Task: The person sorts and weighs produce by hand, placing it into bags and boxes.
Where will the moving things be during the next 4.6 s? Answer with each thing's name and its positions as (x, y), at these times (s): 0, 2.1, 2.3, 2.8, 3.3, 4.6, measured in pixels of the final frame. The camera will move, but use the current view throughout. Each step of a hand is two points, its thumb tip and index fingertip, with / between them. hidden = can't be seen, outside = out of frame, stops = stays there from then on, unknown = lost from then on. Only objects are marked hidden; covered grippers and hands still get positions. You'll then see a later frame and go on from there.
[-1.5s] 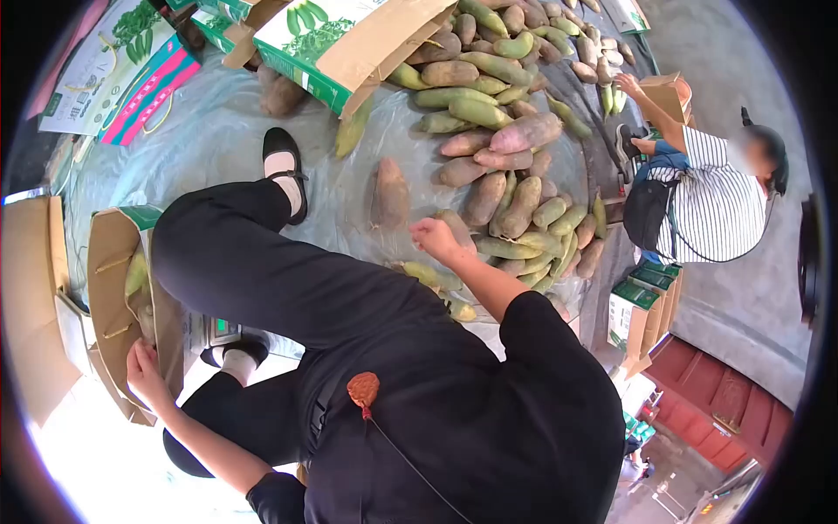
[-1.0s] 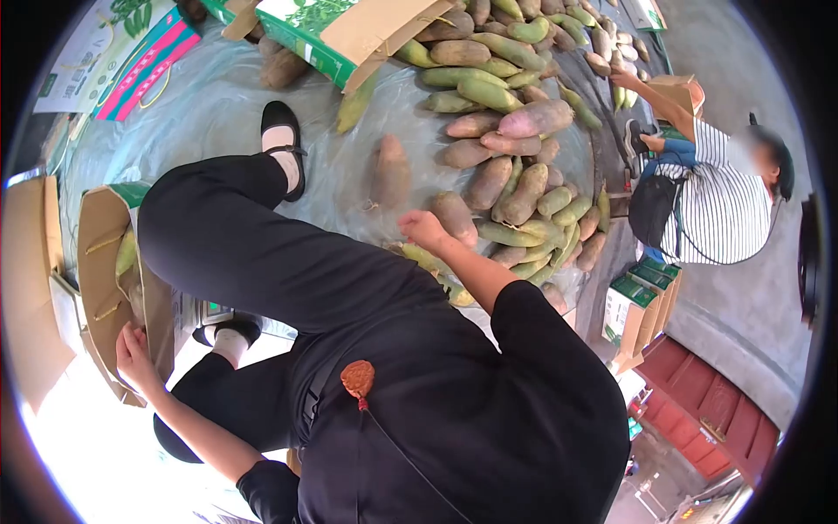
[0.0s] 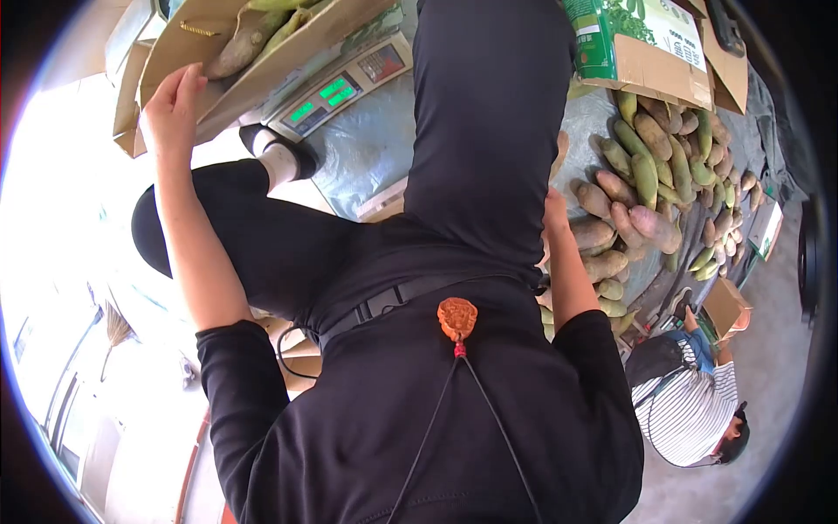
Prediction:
green radish with a long thin root: hidden hidden hidden (627, 110) (600, 154) (591, 168)

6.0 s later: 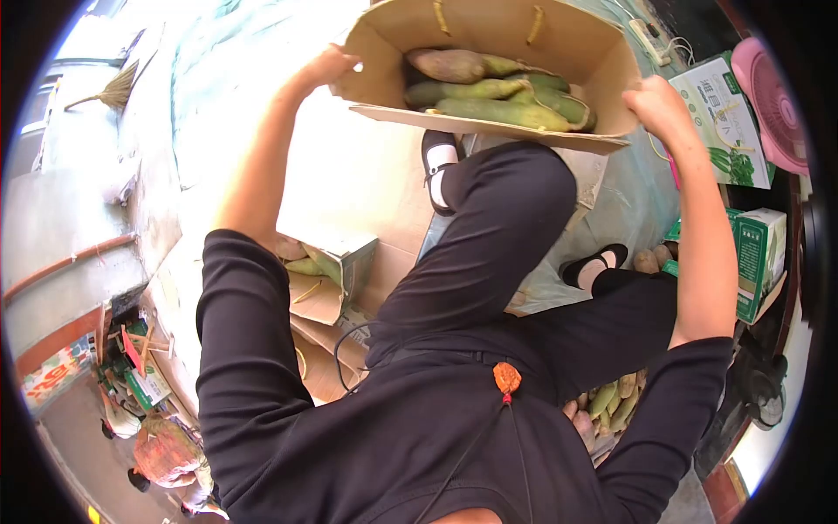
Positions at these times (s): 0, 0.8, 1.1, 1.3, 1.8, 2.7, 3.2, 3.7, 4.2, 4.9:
green-and-white cardboard gift box with rope handles: (487, 76) (320, 195) (332, 191) (304, 186) stops
green-and-white cardboard gift box with rope handles: (674, 249) (674, 249) (674, 249) (674, 249) (674, 249) (714, 368) (731, 411) hidden (615, 107) (572, 119)
left hand: (362, 61)/(355, 69) (234, 181)/(225, 176) (250, 130)/(243, 119) (329, 68)/(328, 50) (657, 183)/(672, 176) (572, 188)/(579, 176) (586, 193)/(592, 178) (584, 200)/(592, 183) (569, 212)/(582, 194) (617, 181)/(637, 170)
right hand: (628, 100)/(634, 105) (378, 157)/(383, 154) (580, 106)/(575, 104) (737, 210)/(727, 203) (652, 365)/(647, 361) (675, 351)/(674, 351) (667, 397)/(671, 394) (739, 397)/(747, 389) (679, 207)/(679, 199) (692, 227)/(700, 204)

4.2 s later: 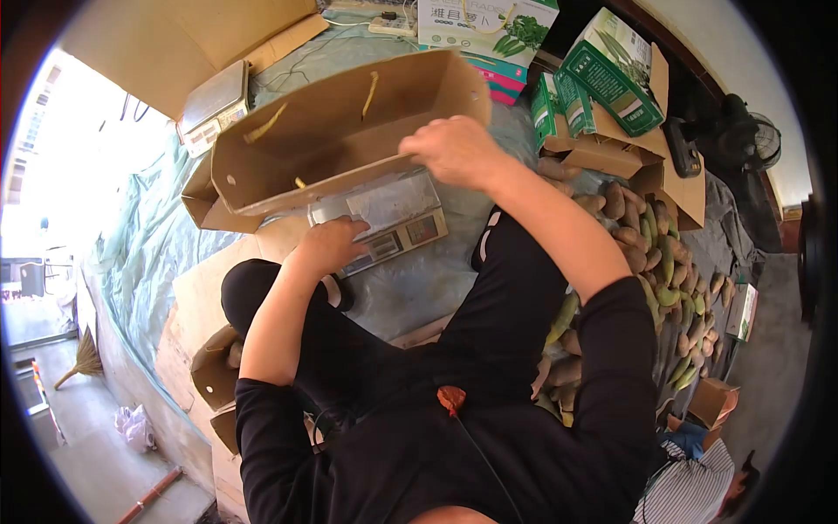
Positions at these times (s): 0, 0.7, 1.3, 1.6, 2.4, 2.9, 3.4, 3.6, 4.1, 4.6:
green-and-white cardboard gift box with rope handles: (347, 138) (382, 169) (375, 170) (372, 166) (376, 166) (372, 172) (358, 174) (357, 173) (370, 166) (370, 171)
green radish with a long thin root: (564, 316) (564, 316) (564, 316) (564, 316) (561, 318) (576, 307) (590, 208) (561, 138) (423, 169) (349, 192)
left hand: (362, 251)/(366, 227) (355, 202)/(363, 176) (352, 212)/(357, 184) (354, 213)/(353, 192) (357, 211)/(355, 194) (357, 218)/(356, 206) (353, 222)/(353, 205) (352, 222)/(352, 205) (353, 215)/(353, 200) (356, 219)/(358, 206)
right hand: (420, 157)/(414, 151) (442, 156)/(434, 130) (538, 319)/(537, 319) (536, 354)/(534, 354) (522, 341)/(522, 340) (575, 310)/(571, 314) (627, 206)/(619, 215) (605, 119)/(593, 125) (283, 179)/(296, 177) (370, 177)/(368, 172)

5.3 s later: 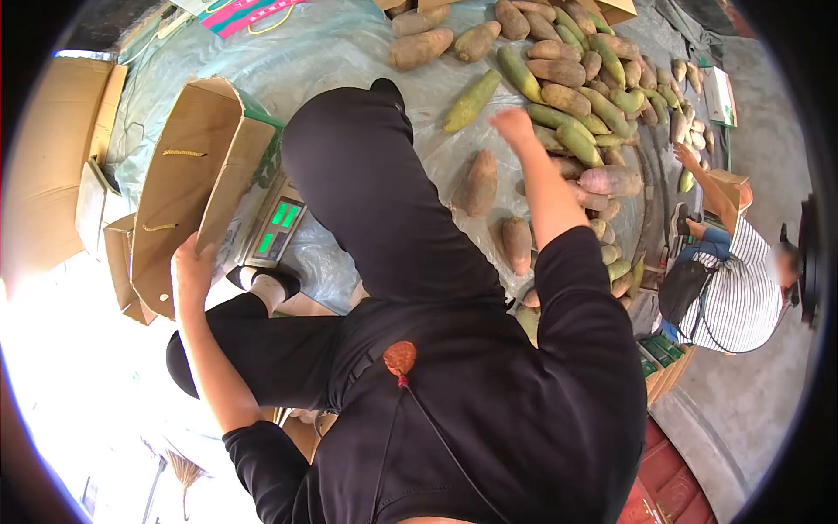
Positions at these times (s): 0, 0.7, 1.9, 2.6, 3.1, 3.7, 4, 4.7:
green-and-white cardboard gift box with rope handles: (199, 190) (186, 198) (183, 196) (193, 190) (203, 181) (185, 186) (180, 195) (175, 214)
large reddish-brown radish: (479, 183) (472, 160) (207, 187) (230, 146) stops
yellowish-green radish: (471, 101) (471, 101) (471, 101) (471, 101) (471, 101) (467, 85) (441, 76) (103, 158)
left hand: (210, 247)/(207, 232) (209, 253)/(207, 238) (210, 255)/(207, 236) (212, 252)/(208, 233) (210, 245)/(209, 229) (204, 244)/(205, 230) (204, 250)/(204, 236) (192, 292)/(192, 288)
right hand: (487, 119)/(497, 123) (461, 180)/(481, 170) (209, 183)/(202, 170) (221, 40)/(213, 20) (473, 108)/(480, 111) (458, 108)/(461, 112) (447, 96)/(454, 94) (205, 93)/(174, 65)

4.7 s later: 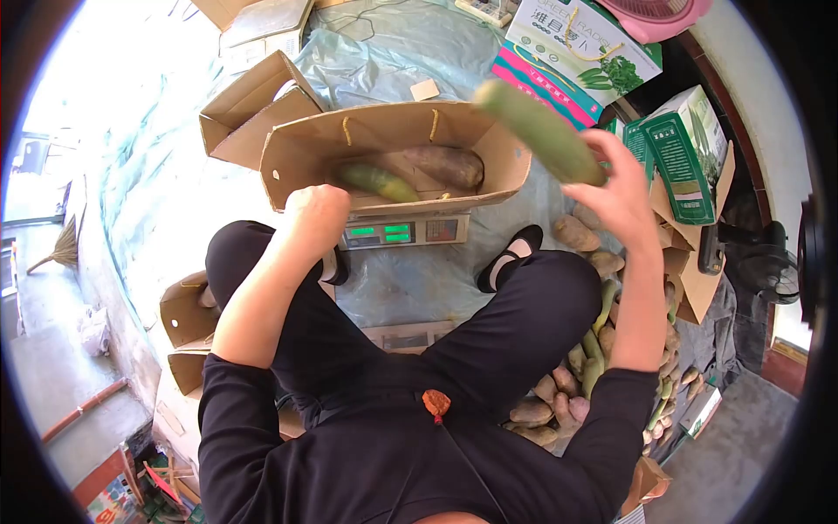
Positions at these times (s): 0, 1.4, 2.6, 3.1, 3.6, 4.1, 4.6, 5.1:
green-and-white cardboard gift box with rope handles: (395, 160) (413, 158) (434, 179) (429, 171) (416, 161) (405, 161) (412, 163) (425, 170)
yellowish-green radish: (541, 132) (379, 199) hidden hidden hidden (397, 200) hidden hidden
plump pinkish-brown radish: (510, 407) (510, 407) (510, 407) (506, 401) (530, 368) (639, 199) (379, 164) (407, 193)
left hand: (329, 217)/(331, 215) (341, 215)/(346, 217) (391, 225)/(394, 202) (381, 233)/(379, 211) (370, 230)/(378, 208) (349, 223)/(355, 217) (358, 220)/(360, 213) (371, 222)/(372, 213)
right hand: (572, 190)/(579, 143) (381, 176)/(378, 170) (513, 384)/(517, 383) (496, 396)/(517, 398) (516, 368)/(542, 365) (630, 220)/(668, 182) (380, 193)/(384, 152) (383, 163)/(387, 136)

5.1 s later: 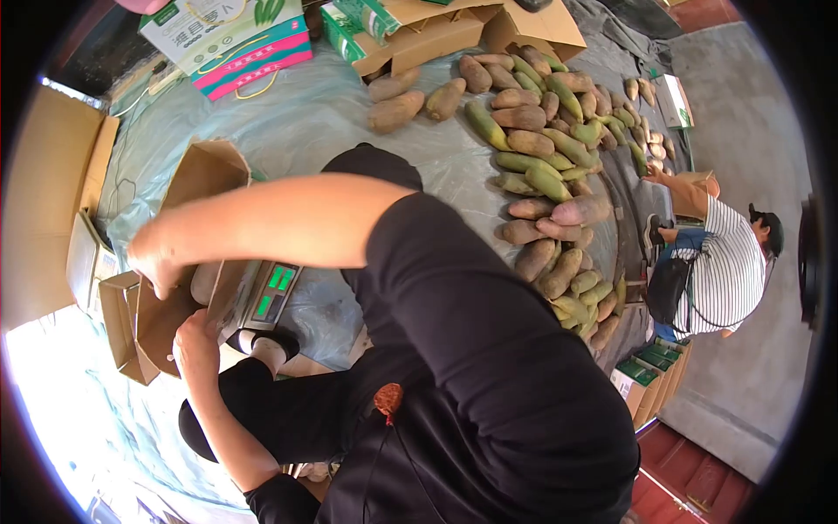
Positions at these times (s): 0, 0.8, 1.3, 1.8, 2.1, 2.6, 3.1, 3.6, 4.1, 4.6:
green-and-white cardboard gift box with rope handles: (196, 255) (205, 252) (203, 249) (204, 252) (208, 245) (207, 248) (208, 244) (212, 241) (199, 245) (189, 260)
greenish-brown radish: (559, 274) (559, 274) (559, 274) (559, 274) (565, 266) (521, 277) (448, 238) (442, 185) (448, 188) (408, 133)
left hand: (210, 326)/(207, 320) (220, 312)/(214, 308) (223, 307)/(215, 302) (219, 306)/(212, 306) (219, 306)/(214, 310) (218, 305)/(211, 307) (220, 305)/(212, 306) (220, 304)/(211, 302) (220, 307)/(215, 307) (217, 328)/(211, 323)
right hand: (165, 297)/(155, 275) (507, 267)/(509, 266) (538, 273)/(543, 272) (546, 273)/(568, 286) (546, 273)/(561, 285) (513, 270)/(506, 288) (437, 251)/(442, 257) (460, 202)/(459, 175) (453, 204)/(455, 178) (412, 158)/(419, 132)

